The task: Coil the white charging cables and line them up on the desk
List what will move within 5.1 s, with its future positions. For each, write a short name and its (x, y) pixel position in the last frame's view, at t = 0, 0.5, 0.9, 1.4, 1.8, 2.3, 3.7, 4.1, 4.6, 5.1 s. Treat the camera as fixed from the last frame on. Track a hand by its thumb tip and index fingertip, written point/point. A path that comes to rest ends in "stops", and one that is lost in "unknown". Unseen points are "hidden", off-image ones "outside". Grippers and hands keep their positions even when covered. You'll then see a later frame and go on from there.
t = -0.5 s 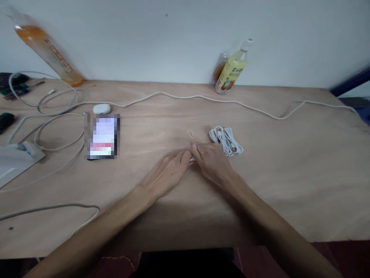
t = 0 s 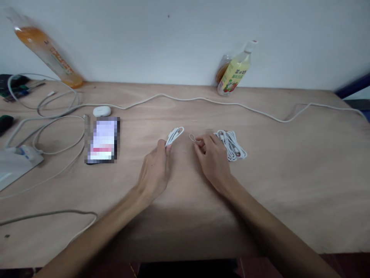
coiled white charging cable: (172, 137) (177, 142) (186, 158) (194, 163) (194, 162) (194, 161) (181, 149) (180, 148) (180, 151) (179, 151)
white twist tie: (192, 138) (193, 132) (184, 142) (185, 142) (185, 142) (187, 142) (177, 154) (178, 152) (181, 154) (182, 155)
left hand: (167, 148)/(168, 155) (171, 150)/(172, 157) (174, 159)/(181, 159) (180, 163)/(186, 160) (181, 162)/(184, 161) (180, 161)/(183, 159) (177, 157)/(182, 163) (183, 152)/(184, 163) (185, 145)/(182, 163) (186, 145)/(179, 164)
right hand: (195, 141)/(193, 142) (197, 136)/(195, 139) (190, 145)/(188, 146) (188, 145)/(187, 149) (188, 146)/(189, 148) (192, 144)/(194, 149) (186, 156)/(183, 158) (186, 155)/(184, 159) (187, 156)/(186, 162) (187, 157)/(186, 161)

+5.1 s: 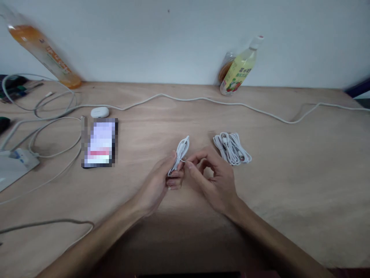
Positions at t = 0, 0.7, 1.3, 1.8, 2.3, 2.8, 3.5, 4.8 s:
coiled white charging cable: (179, 156) (183, 157) (186, 156) (190, 156) (196, 164) (203, 180) (204, 178) (194, 160)
white twist tie: (182, 161) (186, 162) (188, 161) (187, 162) (187, 164) (194, 174) (196, 173) hidden
left hand: (187, 150)/(179, 170) (190, 154)/(186, 169) (189, 153)/(183, 173) (185, 158)/(185, 172) (194, 170)/(194, 159) (196, 179)/(204, 162) (195, 179)/(206, 174) (198, 167)/(191, 163)
right hand: (188, 162)/(187, 166) (185, 165)/(189, 166) (190, 161)/(185, 163) (190, 159)/(190, 168) (197, 163)/(194, 170) (203, 170)/(192, 171) (194, 164)/(205, 177) (193, 156)/(196, 169)

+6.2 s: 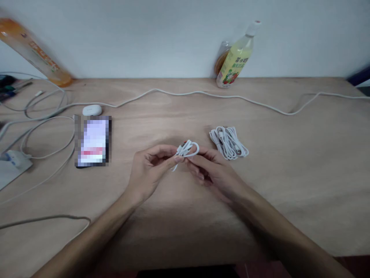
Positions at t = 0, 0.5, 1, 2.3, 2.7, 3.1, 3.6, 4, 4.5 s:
coiled white charging cable: (184, 152) (181, 153) (182, 153) (176, 154) (173, 151) (173, 152) (169, 151) (171, 150) (178, 150)
white twist tie: hidden (183, 156) (184, 155) (178, 152) (179, 147) (179, 148) (176, 150) hidden hidden
left hand: (185, 158)/(183, 154) (185, 155)/(183, 156) (185, 157)/(184, 155) (180, 154)/(174, 133) (179, 150)/(173, 133) (177, 148)/(173, 135) (175, 146)/(171, 135) (177, 145)/(173, 134) (178, 146)/(181, 141)
right hand: (184, 154)/(187, 163) (188, 157)/(183, 163) (184, 152)/(187, 161) (185, 152)/(190, 155) (181, 158)/(188, 157) (182, 159)/(188, 159) (178, 159)/(180, 160) (175, 163)/(177, 158) (182, 162)/(184, 160)

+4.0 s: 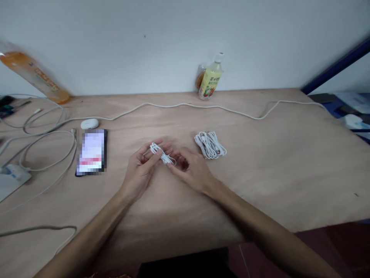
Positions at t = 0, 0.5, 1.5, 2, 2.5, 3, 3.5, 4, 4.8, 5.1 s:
coiled white charging cable: (162, 154) (167, 153) (198, 142) hidden hidden hidden hidden hidden hidden hidden
bunch of coiled white cables: (210, 144) (210, 144) (210, 144) (210, 144) (210, 144) (202, 144) (179, 151) (148, 150) (147, 155) (146, 154)
left hand: (166, 148)/(163, 141) (166, 149)/(170, 146) (165, 150)/(171, 150) (164, 150)/(171, 152) (164, 149)/(170, 153) (166, 152)/(170, 154) (164, 153)/(167, 155) (148, 153)/(147, 151) (145, 150)/(139, 148) (155, 151)/(143, 147)
right hand: (167, 165)/(168, 161) (172, 164)/(173, 162) (191, 129)/(189, 129) (183, 123)/(181, 127) (203, 111)/(205, 115) (196, 145)/(209, 131) (178, 153)/(185, 140) (154, 150)/(161, 140) (163, 151)/(160, 148) (165, 153)/(158, 149)

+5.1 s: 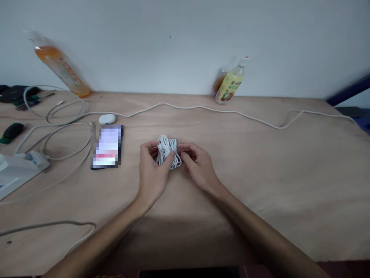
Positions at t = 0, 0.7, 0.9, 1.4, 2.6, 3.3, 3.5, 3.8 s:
bunch of coiled white cables: (169, 152) (174, 151) (175, 152) (180, 151) (190, 151) (186, 150) (189, 150) (190, 150)
left hand: (172, 151)/(159, 145) (172, 149)/(163, 144) (171, 151)/(162, 144) (179, 151)/(175, 145) (179, 156)/(176, 147) (175, 151)/(172, 144) (174, 149)/(174, 144) (175, 148)/(179, 141)
right hand: (180, 154)/(173, 149) (175, 153)/(171, 147) (177, 153)/(172, 148) (178, 152)/(178, 145) (191, 141)/(195, 142) (179, 154)/(190, 144) (181, 152)/(191, 145) (186, 148)/(195, 145)

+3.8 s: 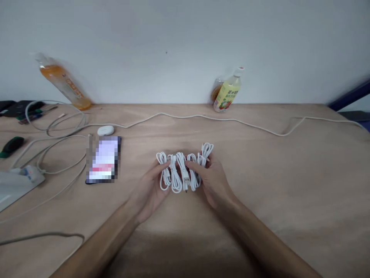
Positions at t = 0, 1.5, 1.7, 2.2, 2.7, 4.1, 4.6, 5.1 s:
left hand: (172, 160)/(177, 152) (166, 154)/(183, 153) (165, 153)/(182, 152) (155, 151)/(176, 150) stops
right hand: (184, 160)/(194, 156) (182, 157)/(185, 156) (191, 151)/(191, 154) (191, 157)/(195, 148) (192, 147)/(198, 152) (189, 154)/(188, 154) (191, 156)/(188, 158) (193, 155)/(188, 156)

